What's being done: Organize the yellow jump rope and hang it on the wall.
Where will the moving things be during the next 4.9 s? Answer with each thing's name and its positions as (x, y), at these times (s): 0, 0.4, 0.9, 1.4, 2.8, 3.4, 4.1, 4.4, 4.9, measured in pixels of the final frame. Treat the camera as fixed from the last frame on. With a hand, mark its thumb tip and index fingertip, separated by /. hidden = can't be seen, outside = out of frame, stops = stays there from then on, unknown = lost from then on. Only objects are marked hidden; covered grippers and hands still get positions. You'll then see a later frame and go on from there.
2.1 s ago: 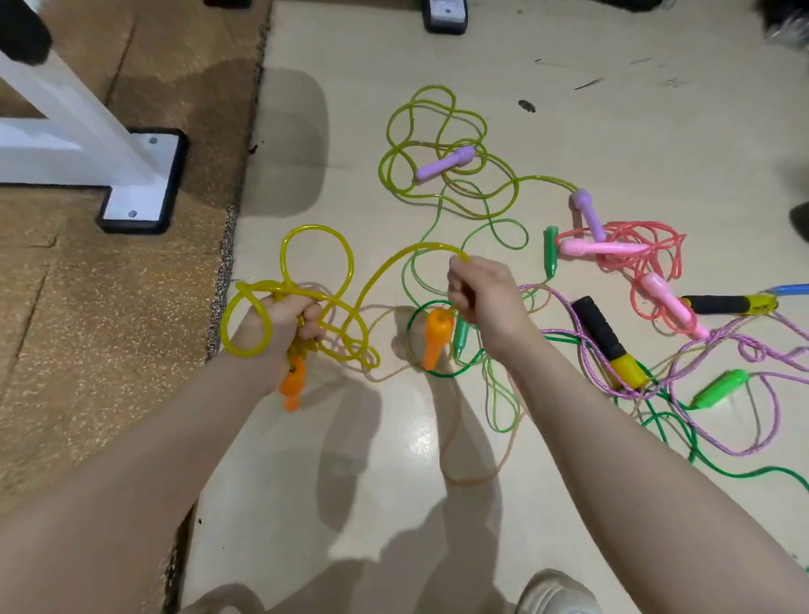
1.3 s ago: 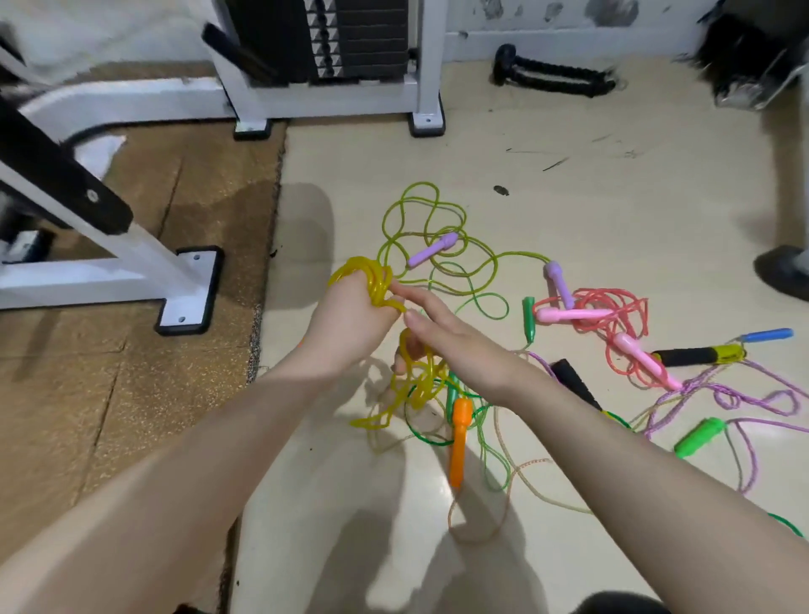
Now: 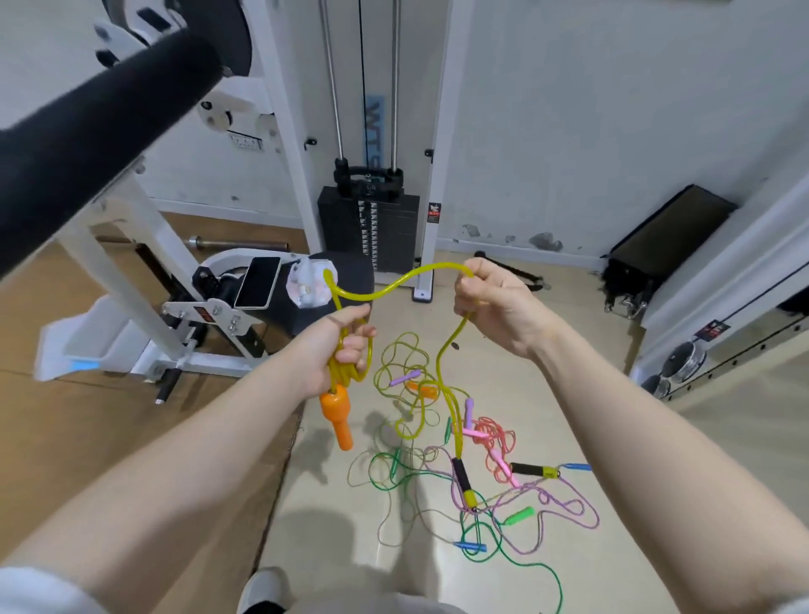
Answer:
yellow jump rope with orange handles: (350, 354) (356, 377) (329, 362) (376, 367) (377, 377) (406, 381) (399, 329) (444, 375) (380, 298)
left hand: (371, 306)/(373, 334) (379, 327)/(381, 353) (318, 306)/(331, 320) (380, 308)/(388, 334) (379, 297)/(434, 293) (424, 314)/(461, 368) (437, 327)/(435, 356) (464, 310)/(532, 393) (431, 295)/(434, 294)
right hand: (452, 283)/(461, 278) (473, 304)/(468, 324) (508, 301)/(518, 313) (498, 327)/(504, 348) (475, 352)/(483, 385) (426, 339)/(448, 342) (434, 376)/(443, 387) (475, 306)/(483, 334) (436, 402)/(431, 400)

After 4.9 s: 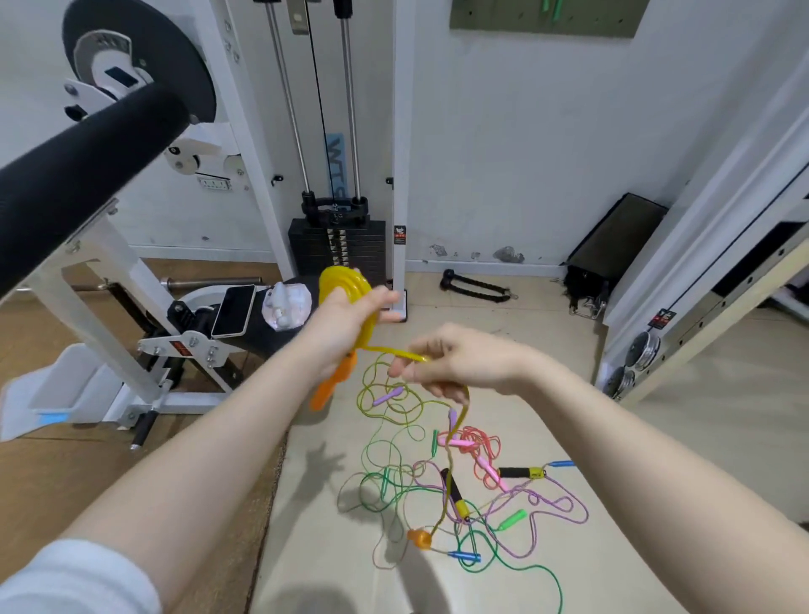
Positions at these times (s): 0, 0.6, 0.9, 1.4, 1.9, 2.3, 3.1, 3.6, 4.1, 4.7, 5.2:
yellow jump rope with orange handles: (346, 291) (403, 349) (363, 326) (413, 351) (382, 296) (378, 281) (415, 316) (365, 277) (319, 246) (275, 212) (293, 231)
left hand: (391, 286)/(393, 284) (411, 295)/(459, 340) (356, 259)/(393, 278) (438, 289)/(459, 377) (392, 248)/(410, 244) (417, 304)/(423, 312) (413, 256)/(411, 338) (373, 249)/(373, 263) (310, 210)/(309, 222) (279, 185)/(277, 197) (307, 222)/(309, 214)
right hand: (402, 375)/(399, 378) (409, 284)/(415, 317) (397, 406)/(382, 371) (435, 314)/(459, 308) (424, 386)/(416, 372) (410, 391)/(407, 386) (417, 327)/(417, 307) (365, 259)/(367, 262) (356, 248)/(363, 227) (276, 228)/(285, 207) (292, 231)/(308, 166)

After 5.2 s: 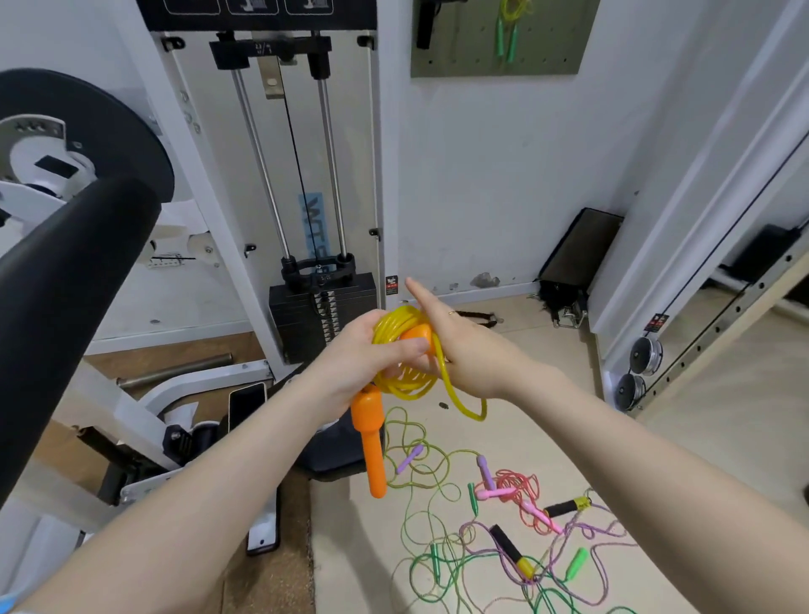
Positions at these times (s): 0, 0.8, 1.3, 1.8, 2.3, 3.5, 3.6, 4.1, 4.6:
yellow jump rope with orange handles: (404, 354) (538, 290) (605, 272) (609, 216) (557, 98) (479, 12) (474, 8) (461, 12) (473, 4)
left hand: (430, 344)/(419, 329) (516, 278)/(527, 258) (607, 241)/(610, 243) (622, 182)/(619, 186) (556, 85)/(560, 81) (473, 4)/outside outside outside outside
right hand: (402, 355)/(405, 271) (541, 269)/(542, 260) (597, 250)/(590, 245) (610, 196)/(605, 194) (568, 57)/(550, 80) outside outside outside (478, 15)/outside

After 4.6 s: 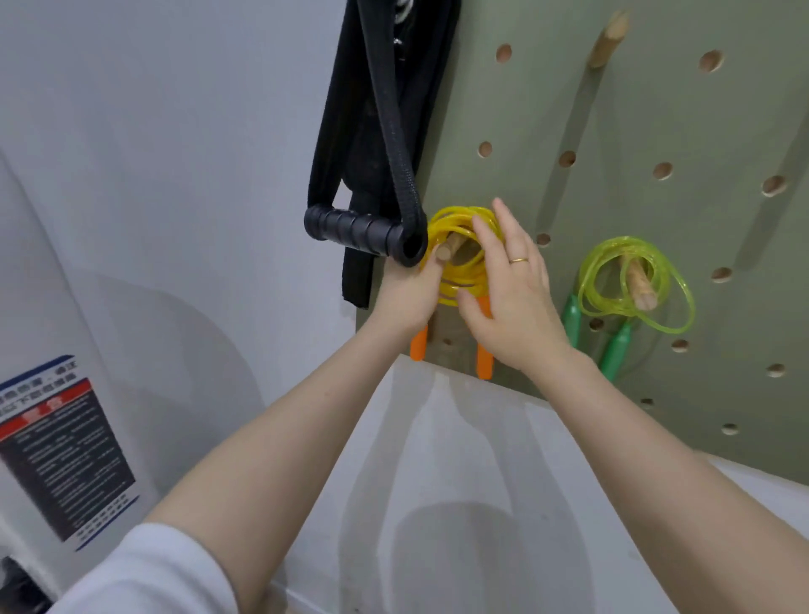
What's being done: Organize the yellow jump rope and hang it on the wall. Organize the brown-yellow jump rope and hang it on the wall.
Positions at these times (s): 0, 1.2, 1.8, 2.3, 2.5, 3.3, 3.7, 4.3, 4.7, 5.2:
yellow jump rope with orange handles: (458, 260) (464, 259) (457, 262) (454, 260) (458, 268) (364, 409) (396, 367) (456, 256) stops
left hand: (445, 243)/(456, 226) (426, 297)/(436, 298) (429, 229)/(440, 239) (413, 226)/(421, 234) (420, 237)/(422, 255) (393, 386)/(404, 380) (409, 355)/(440, 329) (440, 223)/(451, 217) (428, 223)/(429, 210) (408, 328)/(395, 286)
right hand: (463, 287)/(474, 220) (450, 311)/(431, 293) (485, 242)/(484, 217) (472, 242)/(476, 218) (452, 257)/(465, 221) (387, 366)/(355, 346) (396, 327)/(400, 287) (465, 209)/(467, 195) (475, 224)/(479, 182) (448, 319)/(443, 302)

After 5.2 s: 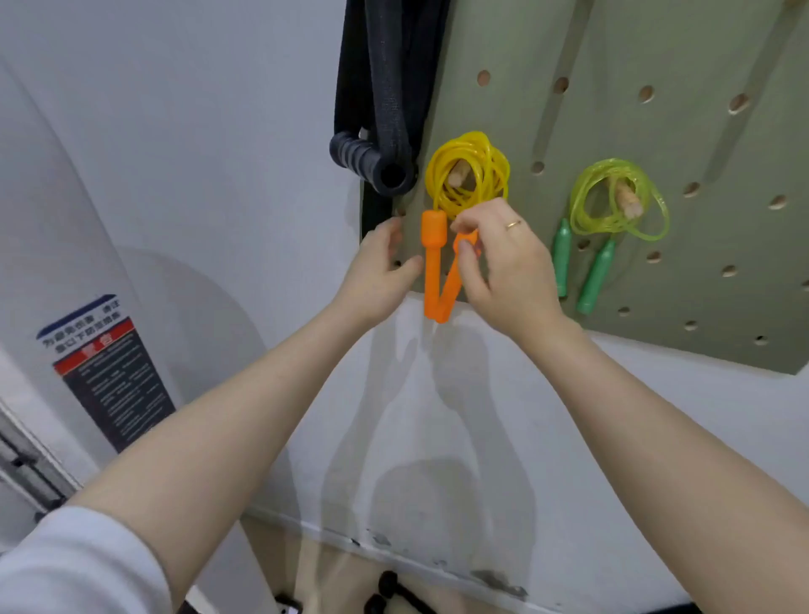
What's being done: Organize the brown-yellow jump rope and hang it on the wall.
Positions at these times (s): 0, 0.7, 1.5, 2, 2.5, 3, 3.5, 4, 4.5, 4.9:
left hand: (419, 257)/(401, 220) outside unknown
right hand: (463, 239)/(455, 226) outside outside outside unknown

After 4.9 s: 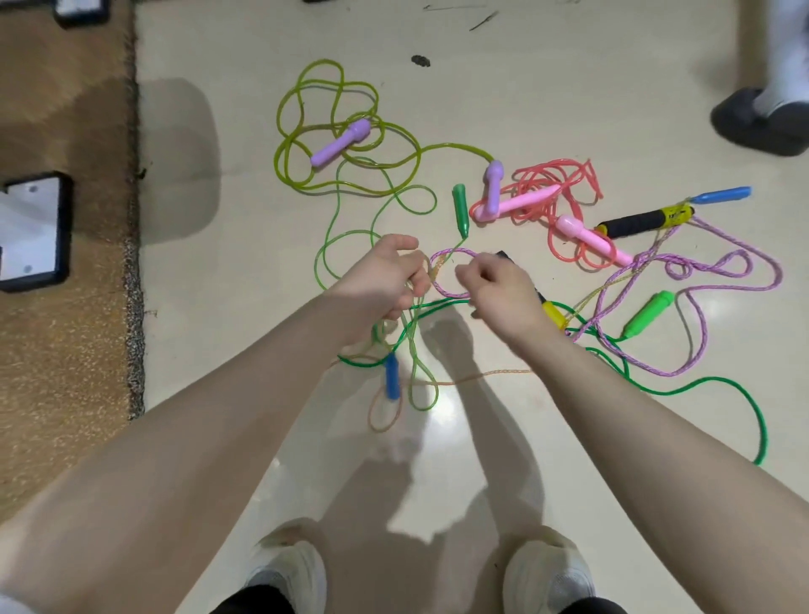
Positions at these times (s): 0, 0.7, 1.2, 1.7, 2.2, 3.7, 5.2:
brown-yellow jump rope with blue handles: (427, 272) (381, 298) (380, 307) (428, 302) (443, 336) (340, 327) (331, 290)
left hand: (418, 255)/(421, 247) (453, 281)/(494, 303) (346, 256)/(323, 207) (479, 276)/(534, 342) (504, 393)/(545, 421) (360, 279)/(347, 264) (342, 266)/(324, 218)
right hand: (458, 271)/(465, 284) (492, 232)/(476, 267) (454, 397)/(449, 398) (520, 200)/(499, 213) (541, 201)/(506, 246) (428, 361)/(428, 381) (435, 413)/(410, 405)

